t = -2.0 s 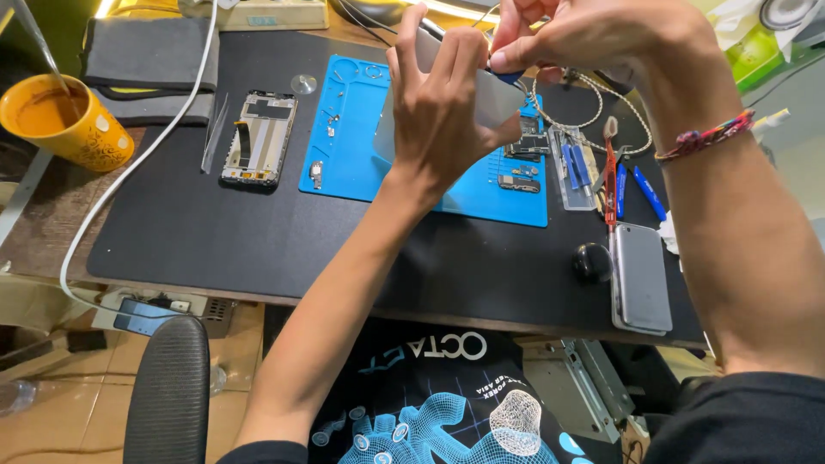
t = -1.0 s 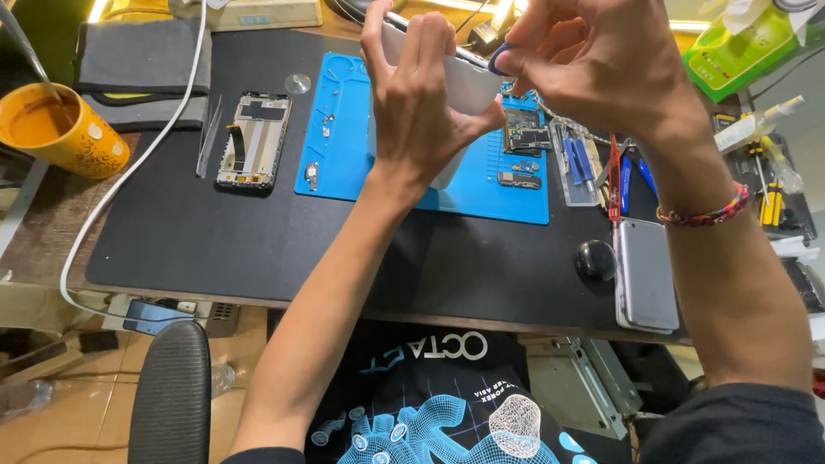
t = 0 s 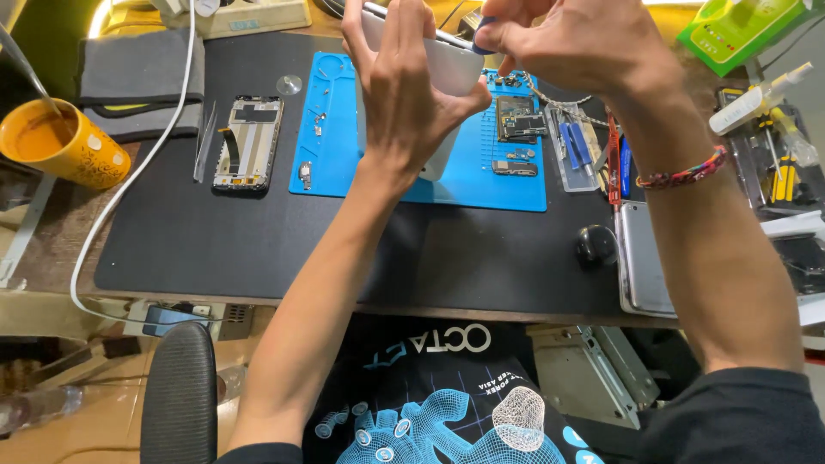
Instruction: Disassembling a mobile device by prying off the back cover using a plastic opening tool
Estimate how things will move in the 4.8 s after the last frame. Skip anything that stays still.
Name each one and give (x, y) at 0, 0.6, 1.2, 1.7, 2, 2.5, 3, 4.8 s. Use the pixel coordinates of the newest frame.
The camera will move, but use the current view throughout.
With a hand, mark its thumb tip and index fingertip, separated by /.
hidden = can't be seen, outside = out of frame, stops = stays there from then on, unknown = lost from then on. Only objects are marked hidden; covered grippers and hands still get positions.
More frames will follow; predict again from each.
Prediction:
silver tablet: (420, 93) (426, 73) (422, 79) (417, 94) (422, 89) (429, 91) (430, 86) (423, 89)
blue triangular opening pick: (482, 39) hidden hidden hidden hidden hidden (466, 33) (472, 32)
left hand: (482, 75)/(428, 35) (492, 64)/(426, 36) (509, 64)/(432, 41) (499, 84)/(425, 46) (493, 72)/(427, 33) (487, 72)/(444, 38) (497, 65)/(446, 38) (488, 46)/(439, 11)
right hand: (481, 31)/(484, 27) (469, 23)/(478, 17) (475, 23)/(472, 24) (524, 9)/(498, 49) (470, 29)/(466, 25) (458, 24)/(470, 31) (466, 17)/(476, 20) (476, 28)/(479, 39)

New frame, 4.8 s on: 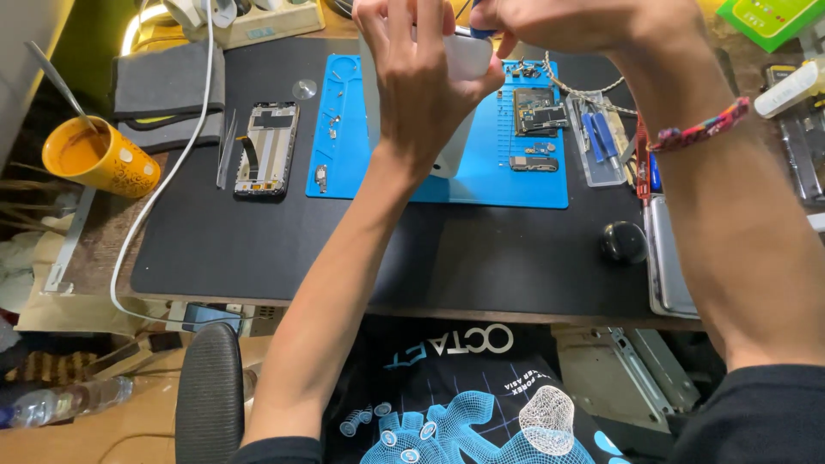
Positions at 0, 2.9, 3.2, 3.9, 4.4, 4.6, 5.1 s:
silver tablet: (428, 93) (422, 94) (421, 96) (439, 74) (446, 80) stops
blue triangular opening pick: (480, 30) hidden (477, 23) outside (510, 14) (517, 21) (511, 86)
left hand: (495, 43)/(440, 12) (495, 42)/(440, 8) (477, 47)/(433, 38) (506, 56)/(444, 27) (510, 77)/(449, 22) (515, 76)/(445, 17) (518, 64)/(446, 26)

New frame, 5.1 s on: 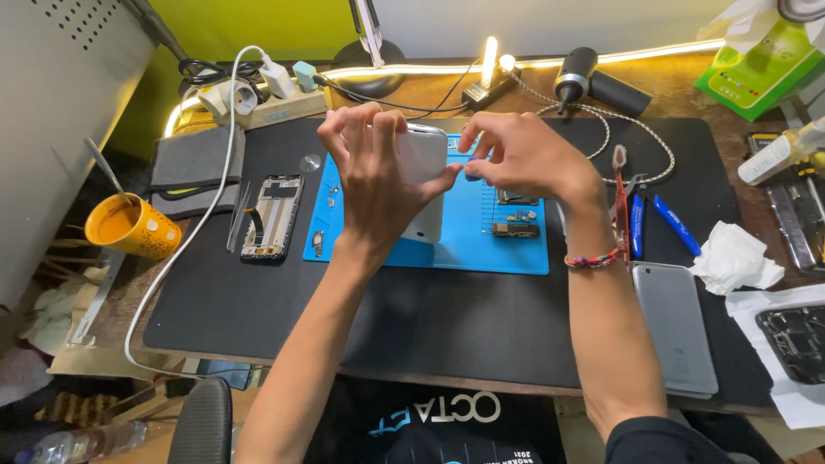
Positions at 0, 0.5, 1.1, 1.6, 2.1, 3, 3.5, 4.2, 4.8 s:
silver tablet: (405, 178) (411, 170) (416, 170) (416, 170) (415, 171) (392, 179) (391, 181) (414, 170) (423, 167)
blue triangular opening pick: (472, 171) (458, 190) (452, 191) (451, 191) (453, 195) (462, 110) (427, 125) (457, 183) (465, 184)
left hand: (465, 161)/(397, 134) (442, 148)/(407, 120) (450, 147)/(406, 118) (449, 147)/(405, 122) (448, 149)/(405, 120) (447, 156)/(388, 132) (442, 151)/(390, 131) (458, 145)/(402, 115) (461, 151)/(410, 115)
right hand: (465, 172)/(462, 156) (459, 183)/(460, 172) (456, 178)/(450, 169) (460, 178)/(447, 168) (454, 185)/(451, 175) (455, 104)/(450, 93) (412, 124)/(421, 132) (467, 170)/(458, 168) (569, 205)/(568, 184)

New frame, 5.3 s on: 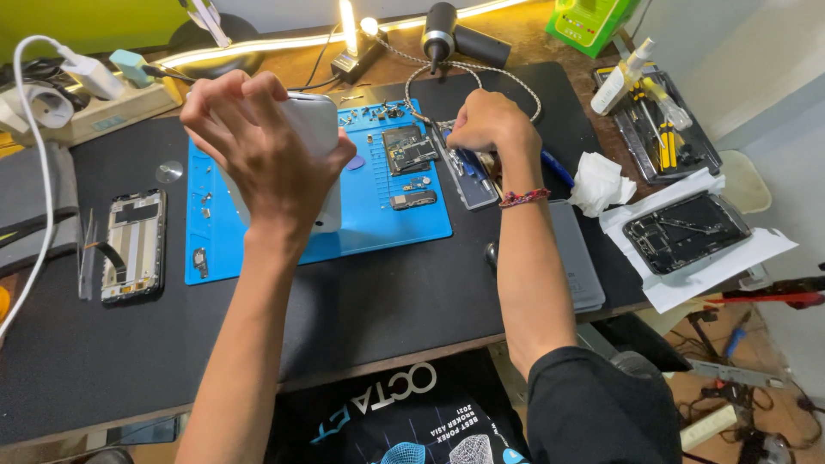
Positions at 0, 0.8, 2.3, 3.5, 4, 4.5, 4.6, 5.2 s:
silver tablet: (291, 157) (262, 168) (248, 185) (239, 189) (238, 190) (250, 184) (248, 190) (237, 188)
blue plastic pry stick: (462, 155) (256, 68) hidden (218, 111) (228, 150) (282, 95) (268, 110) (234, 156)
left hand: (338, 136)/(269, 98) (310, 131)/(232, 103) (278, 127)/(234, 116) (293, 136)/(232, 137) (274, 133)/(224, 127) (294, 122)/(235, 120) (297, 126)/(231, 129) (287, 149)/(226, 143)
right hand: (461, 142)/(456, 144) (271, 64)/(276, 52) (270, 107)/(251, 127) (237, 88)/(239, 85) (274, 117)/(241, 136) (315, 74)/(318, 79) (273, 69)/(291, 79) (272, 121)/(256, 139)

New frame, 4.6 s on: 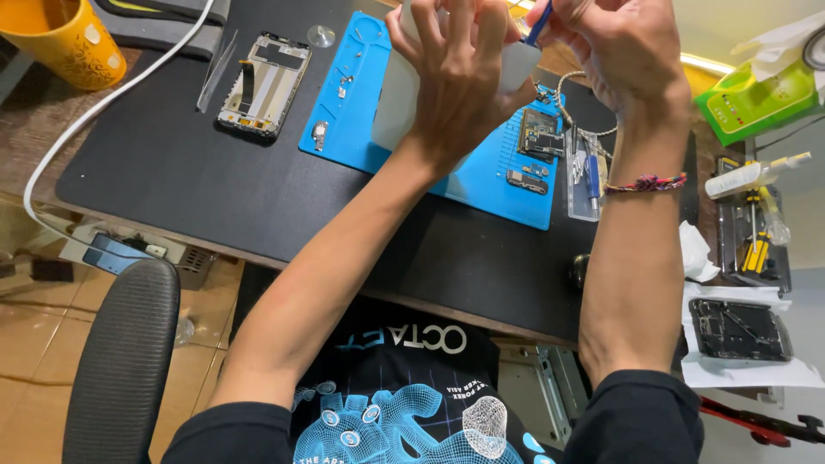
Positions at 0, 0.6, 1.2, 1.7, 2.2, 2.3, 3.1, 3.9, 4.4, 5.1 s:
silver tablet: (451, 88) (453, 80) (454, 83) (462, 77) (465, 76) (461, 77) (461, 74) stops
blue plastic pry stick: (540, 23) (577, 46) (580, 53) (594, 52) (593, 60) (589, 64) (574, 41) (577, 17) (574, 14) (563, 1)
left hand: (533, 54)/(492, 22) (512, 69)/(495, 31) (522, 66)/(497, 42) (539, 54)/(511, 35) (536, 54)/(512, 30) (542, 51)/(515, 27) (538, 45)/(520, 23) (531, 59)/(514, 14) (530, 78)/(507, 7) (523, 81)/(493, 2)
right hand: outside/(557, 8) (579, 33)/(562, 40) (578, 43)/(576, 48) (595, 51)/(599, 46) (592, 56)/(595, 57) (593, 61)/(585, 57) (577, 30)/(568, 35) (566, 8)/(562, 17) (570, 2)/(563, 10) outside

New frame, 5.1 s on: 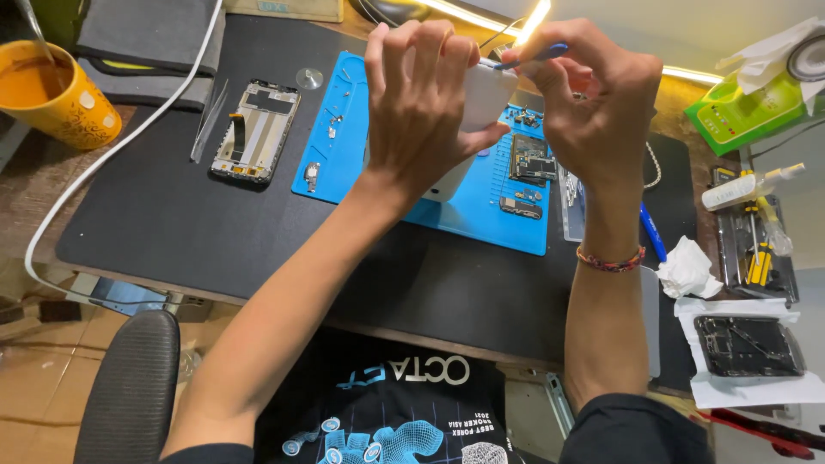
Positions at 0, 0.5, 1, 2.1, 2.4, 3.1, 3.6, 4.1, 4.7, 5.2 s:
left hand: (503, 121)/(464, 56) (504, 121)/(452, 48) (438, 47)/(455, 53) (418, 76)/(458, 58) (432, 122)/(459, 66) (521, 105)/(471, 72) (539, 90)/(469, 66) (530, 97)/(476, 69) (542, 87)/(482, 63) (530, 96)/(482, 75)
right hand: (529, 44)/(520, 49) (511, 43)/(513, 50) (505, 43)/(508, 49) (511, 66)/(511, 66) (529, 32)/(523, 14) (527, 56)/(518, 62) (529, 34)/(539, 33) (509, 51)/(502, 51) (519, 47)/(520, 54) (549, 59)/(547, 54)

